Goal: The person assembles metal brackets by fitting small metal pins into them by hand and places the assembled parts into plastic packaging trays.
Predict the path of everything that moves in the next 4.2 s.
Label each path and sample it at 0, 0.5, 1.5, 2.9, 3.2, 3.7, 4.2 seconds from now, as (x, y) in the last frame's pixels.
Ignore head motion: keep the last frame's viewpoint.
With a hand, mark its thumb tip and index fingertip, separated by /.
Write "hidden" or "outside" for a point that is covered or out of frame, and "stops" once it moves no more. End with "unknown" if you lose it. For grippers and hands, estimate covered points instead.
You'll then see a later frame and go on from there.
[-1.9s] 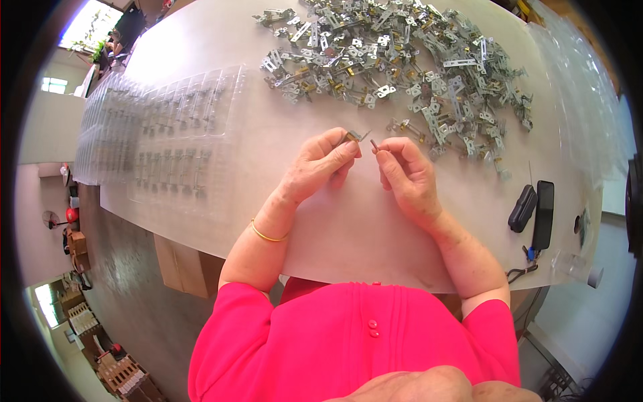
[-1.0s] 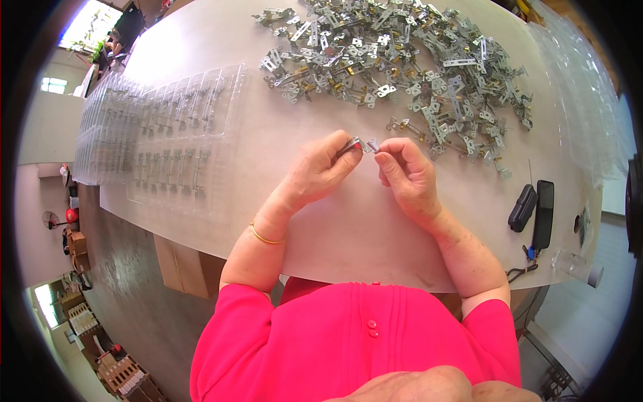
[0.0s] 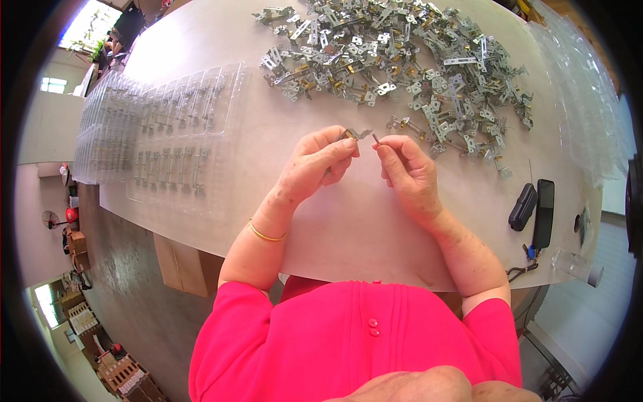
bent metal bracket: (353, 135) (362, 152) (371, 151) (358, 142) (352, 137) (347, 131) (210, 152)
small metal pin: (376, 140) (372, 140) (389, 132) (376, 140) (378, 138) (383, 134) (381, 133)
left hand: (349, 139)/(352, 155) (362, 159)/(350, 165) (359, 167)/(364, 161) (350, 156)/(353, 138) (350, 148)/(345, 138) (341, 144)/(333, 144) (213, 163)/(208, 160)
right hand: (380, 151)/(378, 148) (382, 151)/(376, 145) (391, 142)/(387, 135) (384, 150)/(383, 148) (384, 148)/(383, 147) (388, 145)/(386, 143) (386, 143)/(384, 143)

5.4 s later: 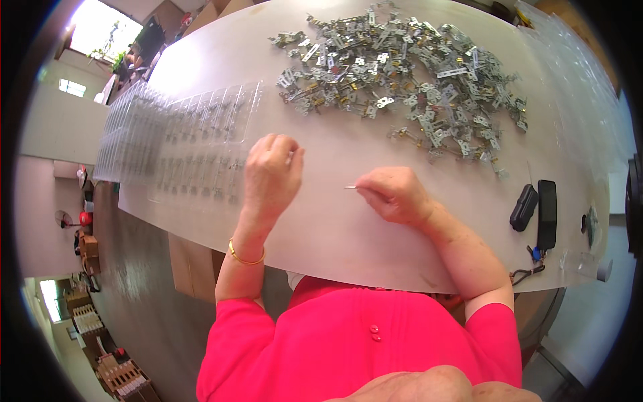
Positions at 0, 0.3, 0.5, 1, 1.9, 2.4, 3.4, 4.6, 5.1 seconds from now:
small metal pin: (352, 187) (350, 191) (350, 194) (346, 194) (342, 194) (342, 193) (387, 135) (375, 158) (375, 152)
bent metal bracket: hidden hidden hidden hidden hidden hidden (351, 148) (361, 162) (361, 151)
left hand: (298, 150)/(292, 150) (379, 144)/(377, 143) (396, 136)/(394, 133) (417, 137)/(426, 130) (423, 126)/(434, 123) (439, 112)/(445, 110) (343, 138)/(361, 144) (370, 164)/(365, 156) (353, 145)/(361, 148)
right hand: (365, 189)/(362, 184) (360, 196)/(357, 191) (358, 196)/(356, 194) (359, 196)/(353, 194) (357, 196)/(361, 196) (354, 196)/(354, 195) (391, 144)/(390, 143) (380, 162)/(378, 155) (379, 160)/(378, 155)

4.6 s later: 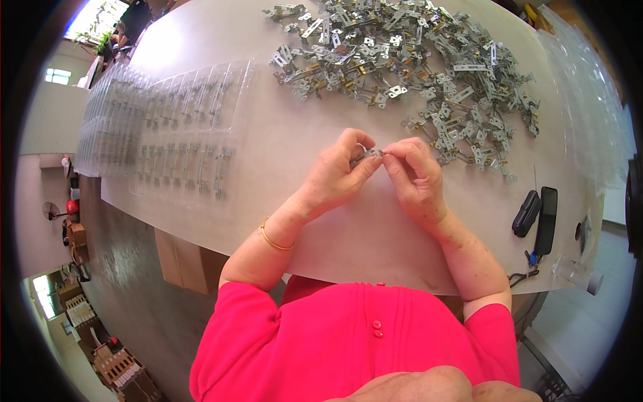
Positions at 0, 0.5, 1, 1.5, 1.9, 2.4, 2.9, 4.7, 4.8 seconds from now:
small metal pin: (383, 153) (383, 146) (382, 144) (381, 153) (378, 161) (410, 134) (392, 140) (383, 142) (383, 142)
bent metal bracket: (366, 155) (368, 144) (369, 147) (375, 174) (369, 160) (376, 144) (363, 138) (367, 143) (367, 143)
left hand: (376, 159)/(371, 148) (360, 138)/(368, 140) (367, 145)/(368, 141) (382, 176)/(379, 137) (371, 152)/(373, 146) (350, 136)/(369, 130) (360, 138)/(370, 149) (361, 139)/(366, 155) (362, 141)/(366, 156)
right hand: (388, 157)/(387, 150) (388, 155)/(386, 149) (389, 154)/(387, 146) (386, 161)/(383, 160) (382, 171)/(385, 167) (410, 143)/(402, 140) (397, 151)/(395, 146) (388, 152)/(384, 146) (388, 152)/(384, 146)

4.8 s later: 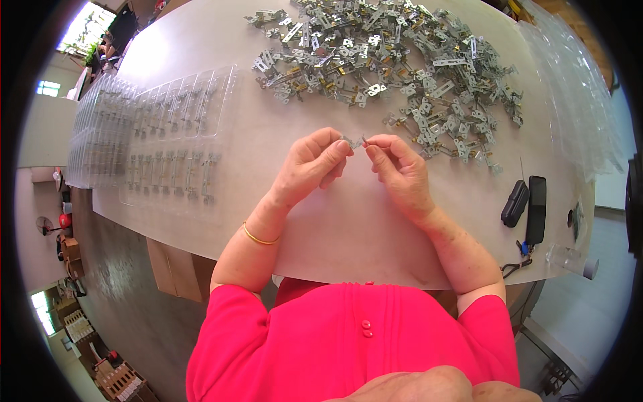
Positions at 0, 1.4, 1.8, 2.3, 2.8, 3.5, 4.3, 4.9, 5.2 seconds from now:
small metal pin: (365, 141) (379, 136) (383, 131) (362, 152) (370, 139) (389, 129) (369, 133) (368, 138) (366, 139)
bent metal bracket: (349, 143) (363, 151) (354, 138) (356, 138) (349, 137) (364, 154) (208, 91) (219, 92) (222, 90)
left hand: (343, 141)/(348, 155) (350, 158)/(361, 148) (347, 154)/(357, 133) (357, 162)/(358, 128) (354, 158)/(358, 129) (370, 167)/(360, 153) (210, 100)/(206, 107) (221, 98)/(215, 102) (222, 95)/(216, 99)
right hand: (370, 150)/(366, 145) (383, 142)/(379, 137) (388, 141)/(386, 132) (368, 158)/(368, 153) (382, 149)/(380, 144) (393, 136)/(388, 131) (377, 142)/(374, 139) (373, 144)/(370, 142) (372, 145)/(370, 142)

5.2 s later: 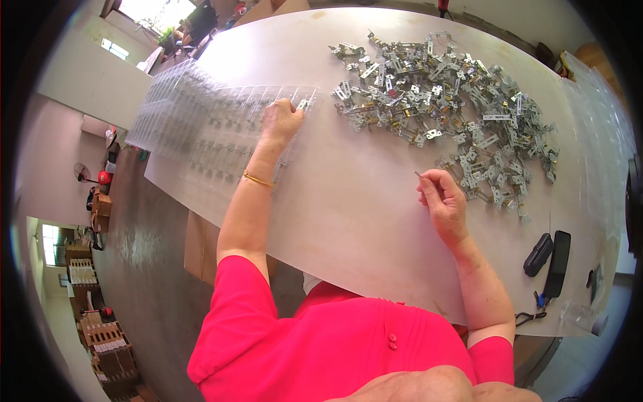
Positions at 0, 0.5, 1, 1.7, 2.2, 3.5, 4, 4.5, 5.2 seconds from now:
bent metal bracket: (301, 106) (298, 118) (298, 118) (298, 118) (298, 118) hidden hidden hidden hidden
clear plastic packaging tray: (595, 147) (595, 147) (595, 147) (620, 141) (607, 126) (233, 150) (237, 139) (239, 141) (252, 132)
left hand: (299, 110)/(293, 113) (376, 145)/(369, 145) (408, 184)/(412, 184) (442, 223)/(437, 227) (444, 224)/(439, 227) (516, 200)/(512, 194) (495, 181)/(490, 178) (482, 167)/(477, 166) (502, 205)/(496, 205)
right hand: (423, 181)/(421, 179) (425, 181)/(423, 176) (413, 188)/(406, 186) unknown

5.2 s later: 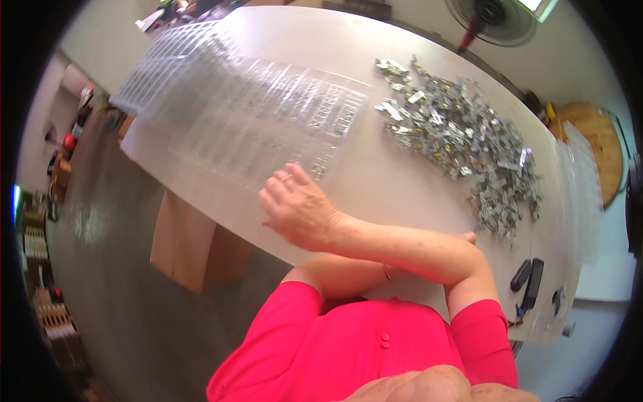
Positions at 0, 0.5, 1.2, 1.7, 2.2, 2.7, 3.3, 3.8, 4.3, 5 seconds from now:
left hand: (498, 235)/(492, 234) (465, 251)/(460, 252) (457, 242)/(451, 247) (455, 243)/(449, 246) (456, 243)/(449, 247) (449, 218)/(448, 217) (445, 224)/(442, 224) (442, 235)/(443, 229) (441, 239)/(444, 234) (421, 158)/(419, 152)
right hand: (269, 215)/(272, 192) outside (236, 363)/(221, 347) (320, 399)/(281, 384) outside (455, 227)/(462, 214) (445, 235)/(454, 220) (449, 239)/(456, 225) (451, 241)/(454, 232) (455, 232)/(458, 228)

